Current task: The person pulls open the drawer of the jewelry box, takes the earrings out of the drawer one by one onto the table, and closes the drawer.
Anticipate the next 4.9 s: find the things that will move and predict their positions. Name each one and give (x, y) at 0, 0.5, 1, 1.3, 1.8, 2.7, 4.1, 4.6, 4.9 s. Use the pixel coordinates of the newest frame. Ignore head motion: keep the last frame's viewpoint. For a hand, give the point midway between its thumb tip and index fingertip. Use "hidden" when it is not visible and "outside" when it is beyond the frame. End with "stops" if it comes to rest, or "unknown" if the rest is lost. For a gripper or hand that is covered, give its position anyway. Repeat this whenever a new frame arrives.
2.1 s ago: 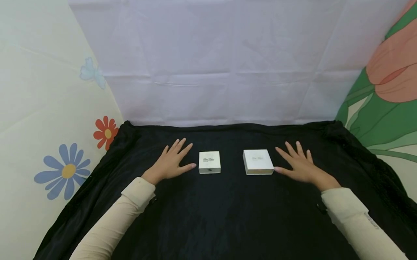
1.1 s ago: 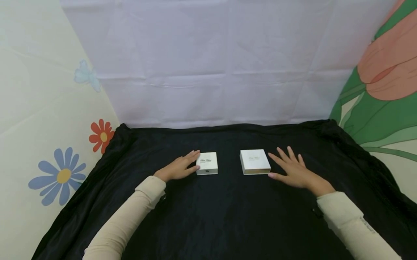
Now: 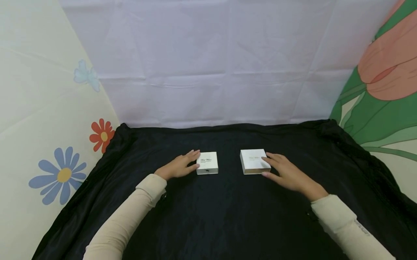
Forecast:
right hand: (265, 166) (253, 170) (239, 176) (229, 177) (219, 179) (211, 176) (206, 176) stops

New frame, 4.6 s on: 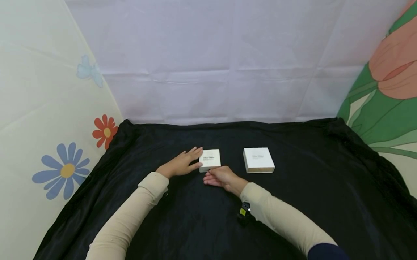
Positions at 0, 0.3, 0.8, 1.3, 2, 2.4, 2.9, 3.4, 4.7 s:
right hand: (208, 174) (208, 175) (208, 177) (209, 180) (209, 184) (210, 186) (209, 188) (209, 191) (209, 193)

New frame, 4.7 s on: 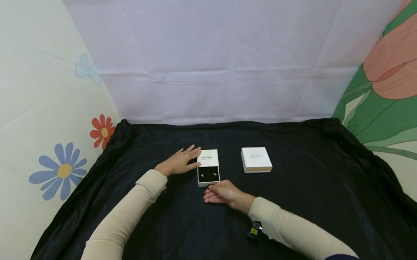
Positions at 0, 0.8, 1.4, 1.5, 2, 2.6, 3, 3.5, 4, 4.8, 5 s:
right hand: (207, 193) (205, 198) (205, 178) stops

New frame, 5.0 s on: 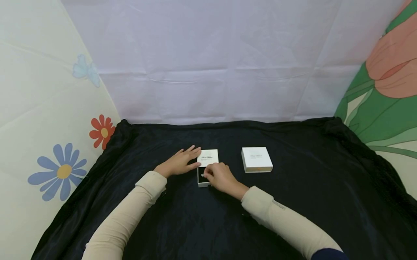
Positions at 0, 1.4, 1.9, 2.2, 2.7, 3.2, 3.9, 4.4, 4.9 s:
small silver stud earring: (203, 176) (204, 194) stops
right hand: (205, 178) (206, 196) (206, 197) (206, 197) (207, 198) (207, 198) (210, 190) (219, 174) (217, 175)

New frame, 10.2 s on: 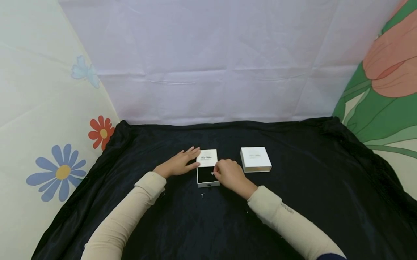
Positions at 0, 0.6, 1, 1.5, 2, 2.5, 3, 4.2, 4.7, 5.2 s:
small silver stud earring: (212, 173) (213, 179) (210, 186) (208, 194) stops
right hand: (216, 175) (216, 180) (213, 187) (211, 195) (211, 195) (211, 195) (210, 196) (210, 191) stops

